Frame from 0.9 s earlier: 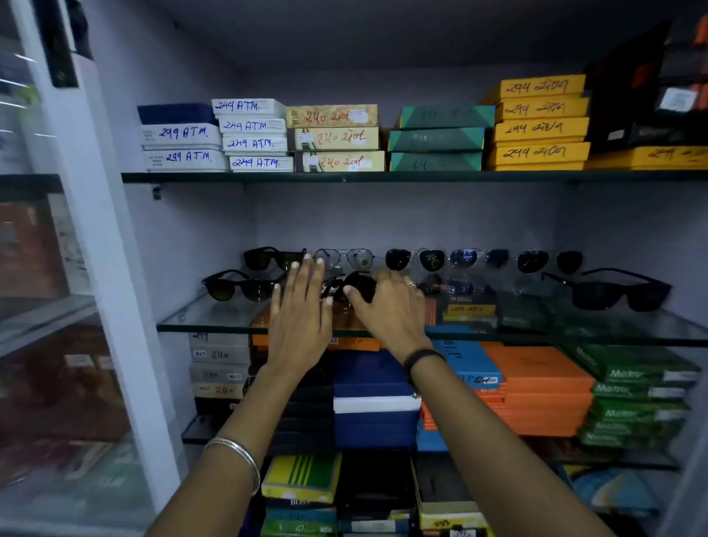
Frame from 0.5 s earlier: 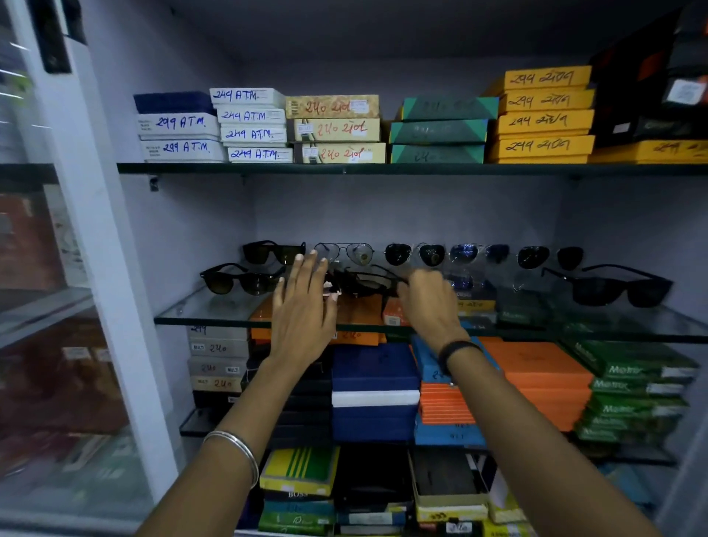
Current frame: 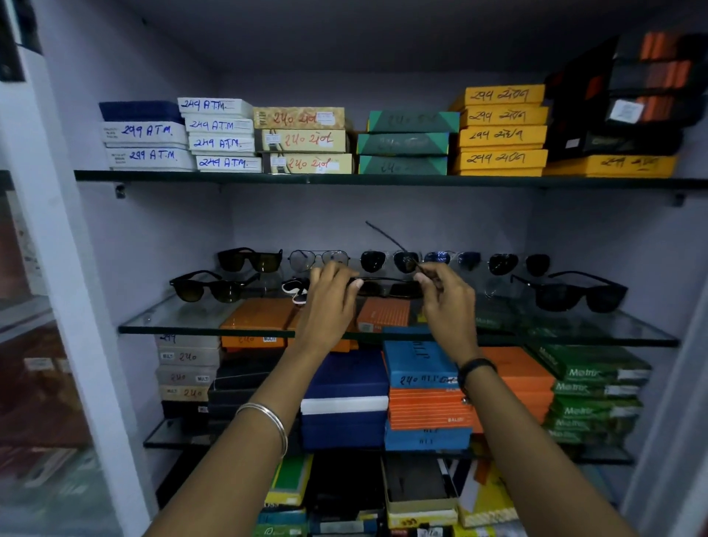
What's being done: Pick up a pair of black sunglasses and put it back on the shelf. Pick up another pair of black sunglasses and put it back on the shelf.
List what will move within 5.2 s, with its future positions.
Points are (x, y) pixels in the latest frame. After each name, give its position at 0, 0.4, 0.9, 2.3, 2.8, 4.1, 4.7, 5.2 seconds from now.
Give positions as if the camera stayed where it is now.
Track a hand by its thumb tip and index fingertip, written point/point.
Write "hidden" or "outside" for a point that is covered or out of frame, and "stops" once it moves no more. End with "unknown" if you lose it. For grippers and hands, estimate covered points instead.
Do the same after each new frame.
black sunglasses: (388, 288) (383, 291) (407, 291) (472, 292) stops
black sunglasses: hidden hidden hidden (315, 289) (315, 289) (372, 288) (366, 291) (379, 292)
left hand: (358, 280)/(357, 272) (337, 269)/(341, 278) (361, 265)/(363, 259) (408, 269)/(408, 254) (283, 265)/(283, 248) (342, 287)/(335, 285) (330, 264)/(331, 281) (356, 286)/(351, 277)
right hand: (420, 275)/(419, 269) (424, 277)/(429, 273) (457, 288)/(446, 276) (515, 279)/(515, 265) (326, 282)/(342, 289) (409, 276)/(408, 275) (403, 282)/(396, 279) (411, 283)/(404, 276)

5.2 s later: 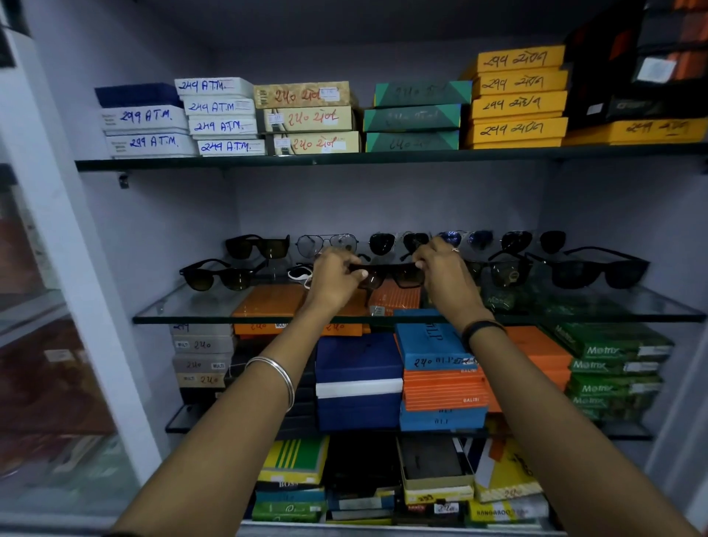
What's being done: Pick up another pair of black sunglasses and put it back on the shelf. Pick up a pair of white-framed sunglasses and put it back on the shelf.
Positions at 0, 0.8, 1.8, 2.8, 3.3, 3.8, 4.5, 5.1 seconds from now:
black sunglasses: (389, 275) (383, 275) (361, 282) stops
white-framed sunglasses: (300, 275) (312, 284) (312, 276) (337, 291) (290, 286) (292, 280) (278, 281) (278, 281)
left hand: (366, 269)/(361, 260) (302, 278)/(322, 261) (299, 263)/(322, 235) (313, 265)/(310, 263) (264, 255)/(266, 262) (264, 272)/(265, 265) (343, 291)/(329, 257) (361, 292)/(358, 256)
right hand: (423, 264)/(416, 257) (418, 258)/(417, 251) (346, 261)/(338, 267) (391, 259)/(387, 258) (334, 279)/(332, 272) (341, 269)/(338, 268) (376, 278)/(389, 257) (424, 273)/(439, 246)

